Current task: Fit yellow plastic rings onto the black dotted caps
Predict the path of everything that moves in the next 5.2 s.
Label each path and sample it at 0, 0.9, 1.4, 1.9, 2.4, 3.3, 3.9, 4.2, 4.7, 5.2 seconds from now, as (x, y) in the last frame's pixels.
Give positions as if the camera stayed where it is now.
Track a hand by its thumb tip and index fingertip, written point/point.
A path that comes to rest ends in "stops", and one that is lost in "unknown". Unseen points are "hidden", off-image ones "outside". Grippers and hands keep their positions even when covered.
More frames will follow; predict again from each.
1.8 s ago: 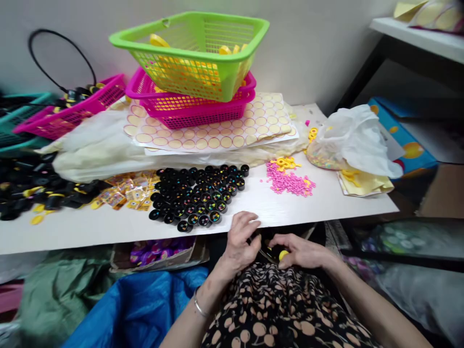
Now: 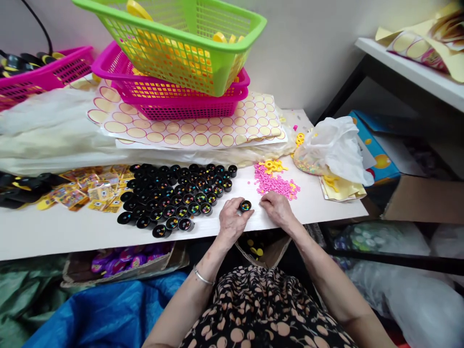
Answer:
yellow plastic ring with tab: hidden hidden hidden hidden hidden (259, 208) (245, 202) (245, 202) (248, 205) (248, 206)
left hand: (252, 210)/(247, 201) (245, 211)/(249, 202) (246, 210)/(249, 201) (252, 210)/(248, 199) (250, 210)/(246, 200) (252, 211)/(247, 203) (243, 211)/(248, 210) (243, 204)/(245, 207) (248, 199)/(249, 209) (247, 198)/(248, 208)
right hand: (263, 202)/(261, 204) (249, 203)/(245, 208) (250, 205)/(245, 208) (266, 184)/(264, 185) (267, 164)/(268, 161) (259, 213)/(262, 211) (246, 208)/(245, 208) (246, 206)/(244, 208) (250, 198)/(248, 201) (248, 196)/(250, 203)

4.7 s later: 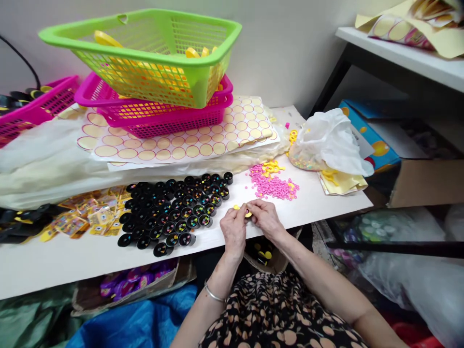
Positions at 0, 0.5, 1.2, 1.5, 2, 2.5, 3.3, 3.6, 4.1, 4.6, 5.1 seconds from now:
black dotted cap: (248, 217) (248, 217) (248, 218) (257, 224) (268, 245) (275, 263) (271, 262) (269, 263) (263, 258) hidden hidden
black dotted cap: (186, 239) (186, 239) (186, 239) (186, 239) (186, 239) (186, 239) (186, 239) (186, 239) (188, 236) (211, 237) (245, 218)
yellow plastic ring with tab: (246, 213) (247, 213) (248, 214) (257, 221) (268, 242) (274, 261) (271, 260) (269, 261) (263, 257) hidden hidden
left hand: (246, 206)/(248, 216) (245, 205)/(248, 215) (248, 210)/(249, 213) (267, 232)/(261, 219) (278, 258)/(279, 246) (283, 279)/(281, 262) (277, 277)/(277, 262) (225, 252)/(222, 247) (198, 236)/(182, 235) (217, 240)/(209, 234) (253, 222)/(245, 213)
right hand: (248, 205)/(246, 208) (246, 203)/(249, 210) (247, 202)/(250, 211) (259, 207)/(258, 217) (272, 254)/(258, 239) (278, 275)/(263, 259) (273, 276)/(255, 255) (268, 273)/(262, 264) (266, 270)/(262, 263) (268, 200)/(267, 204) (261, 207)/(260, 209)

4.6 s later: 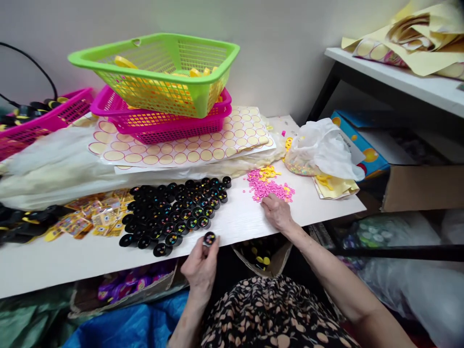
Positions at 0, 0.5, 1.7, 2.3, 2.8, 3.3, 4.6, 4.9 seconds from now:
black dotted cap: (209, 239) (242, 221) (240, 220) (243, 217) stops
yellow plastic ring with tab: hidden hidden hidden hidden (260, 174) hidden (243, 216) (245, 216)
left hand: (215, 241)/(207, 236) (249, 224)/(242, 216) (246, 221)/(247, 219) (250, 221)/(245, 213) (250, 222)/(245, 214) (249, 223)/(244, 212) (242, 214)/(246, 216) (242, 213)/(245, 216)
right hand: (265, 203)/(264, 207) (258, 210)/(257, 213) (245, 219)/(244, 223) (264, 173)/(270, 170) (261, 176)/(260, 175) (266, 184)/(264, 185) (241, 221)/(242, 219) (245, 209)/(245, 214)

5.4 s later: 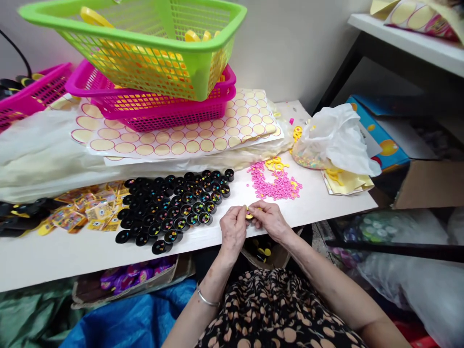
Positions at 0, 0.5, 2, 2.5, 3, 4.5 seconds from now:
left hand: (247, 207)/(250, 213) (246, 206)/(249, 213) (246, 206)/(249, 216) (257, 219)/(253, 214) (258, 220)/(253, 216) (242, 203)/(244, 209)
right hand: (249, 208)/(248, 212) (245, 218)/(245, 213) (246, 207)/(250, 216) (245, 212)/(247, 217) (244, 212)/(248, 216) (244, 203)/(244, 212)

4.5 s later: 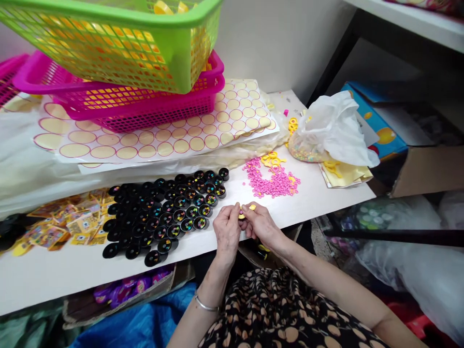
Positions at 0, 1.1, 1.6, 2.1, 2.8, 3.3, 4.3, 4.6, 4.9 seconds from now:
black dotted cap: (241, 220) (266, 247) (282, 266) (278, 264) hidden hidden hidden hidden hidden
black dotted cap: (201, 222) (201, 222) (201, 222) (201, 222) (204, 225) (244, 217) (251, 217) stops
yellow plastic ring with tab: (243, 215) (268, 245) (282, 263) (277, 262) hidden hidden hidden hidden hidden
left hand: (239, 205)/(242, 210) (273, 249)/(276, 236) (282, 265)/(290, 258) (242, 259)/(245, 246) (214, 226)/(209, 238) (252, 222)/(245, 226) (257, 223)/(250, 224) (255, 222)/(251, 223) (252, 223)/(250, 224)
right hand: (242, 205)/(242, 214) (290, 242)/(264, 231) (278, 280)/(266, 249) (273, 272)/(263, 253) (275, 235)/(272, 236) (276, 200)/(273, 203) (270, 206)/(269, 208) (262, 211)/(258, 214) (255, 217)/(254, 221)

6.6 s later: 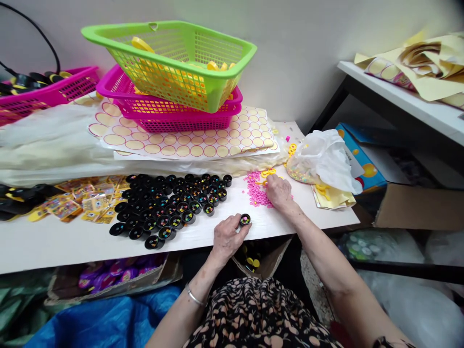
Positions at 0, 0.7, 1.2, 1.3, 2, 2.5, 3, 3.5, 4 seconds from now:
black dotted cap: (245, 219) (245, 220) (243, 221) (246, 221) (245, 220) (246, 225) (245, 220) (258, 244) (260, 252)
yellow plastic ring with tab: hidden (258, 183) (247, 218) (246, 219) (245, 216) (245, 221) (244, 216) (258, 240) (261, 250)
left hand: (248, 225)/(243, 226) (248, 226)/(243, 226) (240, 225)/(240, 218) (235, 223)/(235, 217) (246, 213)/(244, 217) (245, 212)/(243, 218) (250, 219)/(248, 220) (259, 246)/(263, 240) (263, 259)/(268, 252)
right hand: (270, 185)/(268, 183) (259, 188)/(260, 187) (248, 223)/(247, 216) (247, 225)/(245, 218) (243, 221)/(244, 217) (248, 212)/(246, 218) (250, 214)/(248, 219) (260, 216)/(254, 233) (263, 252)/(250, 248)

